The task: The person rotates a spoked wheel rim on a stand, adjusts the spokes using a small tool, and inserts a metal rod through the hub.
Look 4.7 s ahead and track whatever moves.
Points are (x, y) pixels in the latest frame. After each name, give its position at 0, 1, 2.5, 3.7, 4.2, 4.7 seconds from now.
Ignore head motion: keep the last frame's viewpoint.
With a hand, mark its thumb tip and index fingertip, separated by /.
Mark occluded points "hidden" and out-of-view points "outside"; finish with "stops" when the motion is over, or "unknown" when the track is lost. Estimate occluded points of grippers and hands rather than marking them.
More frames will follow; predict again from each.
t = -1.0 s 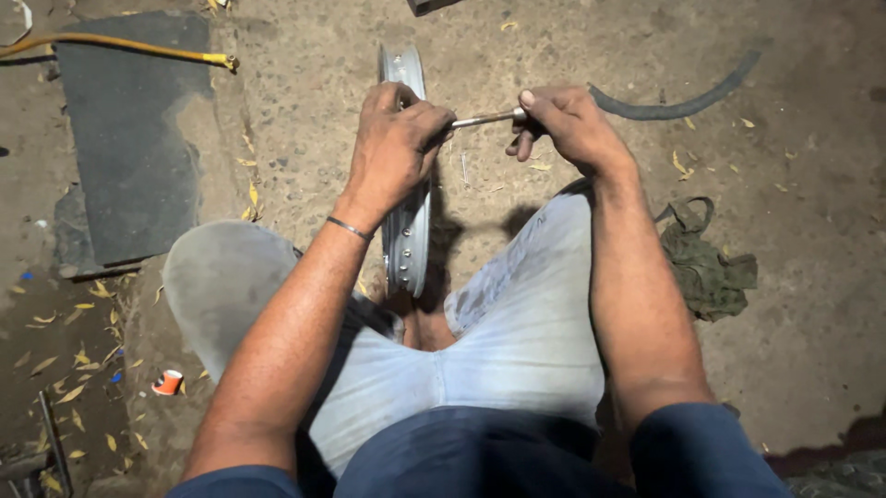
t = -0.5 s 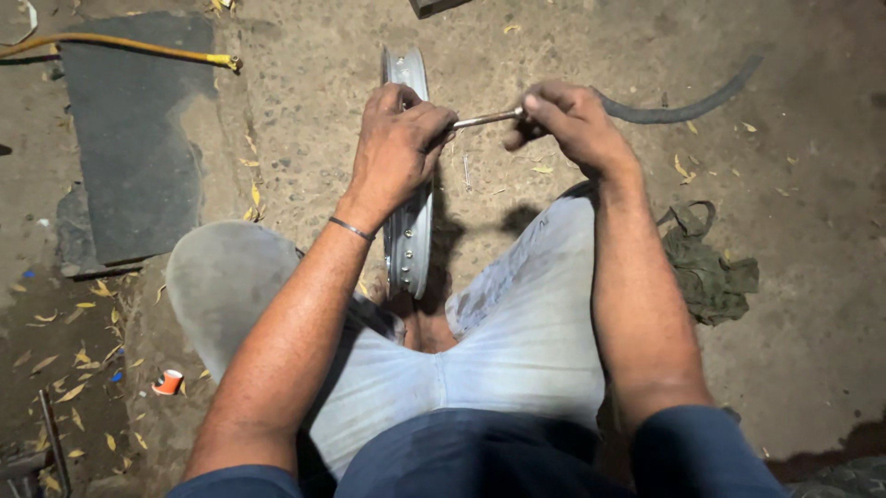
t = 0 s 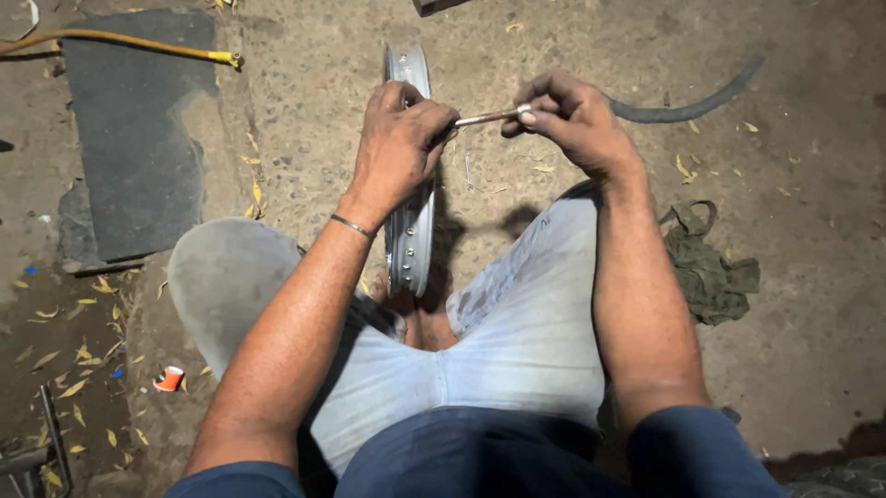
small metal spoke wrench: (491, 116) (486, 113) (483, 117) (484, 120) (515, 125) (551, 99)
left hand: (450, 137)/(450, 121) (449, 133)/(446, 118) (449, 136)/(443, 122) (450, 138)/(445, 123) (442, 135)/(403, 63) (441, 130)/(376, 60)
right hand: (527, 108)/(521, 114) (523, 101)/(527, 103) (520, 91)/(516, 117) (512, 101)/(510, 125) (544, 103)/(542, 103) (543, 73)/(549, 49)

